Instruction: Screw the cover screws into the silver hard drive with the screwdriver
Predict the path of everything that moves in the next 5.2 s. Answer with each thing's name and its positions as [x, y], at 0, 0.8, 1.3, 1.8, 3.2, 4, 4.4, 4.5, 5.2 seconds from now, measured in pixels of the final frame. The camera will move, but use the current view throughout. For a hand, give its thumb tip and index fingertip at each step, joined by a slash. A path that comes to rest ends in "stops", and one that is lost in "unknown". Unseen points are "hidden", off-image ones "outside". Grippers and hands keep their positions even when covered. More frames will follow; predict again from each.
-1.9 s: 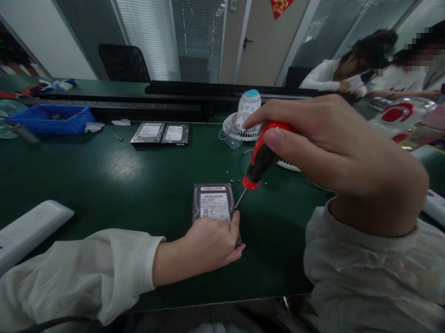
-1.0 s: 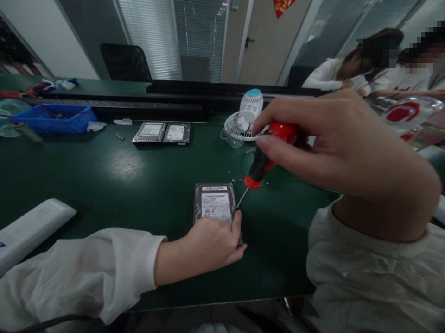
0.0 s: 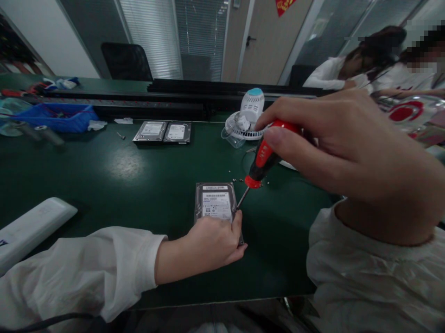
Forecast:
red and black screwdriver: [263, 161] [264, 161] [265, 162] [267, 164] [265, 159] [267, 159] [274, 167] [275, 167] [271, 165]
right hand: [265, 135]/[267, 147] [273, 134]/[256, 148] [271, 138]/[255, 139] [273, 128]/[267, 149] [268, 134]/[256, 137] [280, 135]/[265, 145] [265, 143]/[317, 152] [266, 137]/[318, 154] [269, 131]/[287, 159]

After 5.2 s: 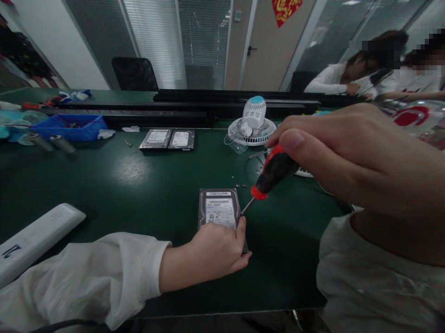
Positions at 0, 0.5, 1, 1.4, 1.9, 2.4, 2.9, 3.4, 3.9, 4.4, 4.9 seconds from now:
red and black screwdriver: [273, 173] [272, 168] [274, 169] [267, 163] [272, 172] [266, 170] [272, 170] [272, 171] [268, 170] [257, 169] [256, 165]
right hand: [270, 142]/[289, 167] [264, 143]/[289, 155] [280, 151]/[272, 151] [275, 152]/[264, 153] [277, 155]/[268, 157] [269, 153]/[268, 142] [266, 151]/[274, 146] [276, 149]/[277, 158] [267, 155]/[269, 155] [248, 156]/[243, 147] [245, 153]/[239, 123]

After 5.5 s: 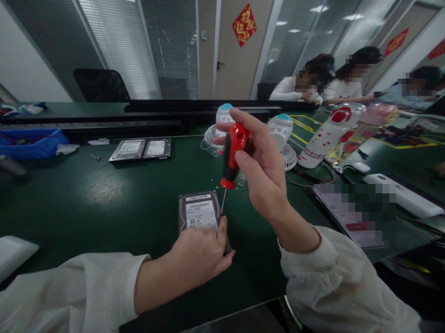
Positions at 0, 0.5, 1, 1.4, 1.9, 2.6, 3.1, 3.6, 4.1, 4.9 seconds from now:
right hand: [232, 154]/[228, 115] [229, 162]/[232, 119] [231, 158]/[239, 122] [232, 163]/[231, 124] [233, 160]/[236, 120] [236, 161]/[234, 121] [232, 162]/[241, 119] [236, 164]/[237, 120] [235, 164]/[238, 119] [239, 162]/[236, 118]

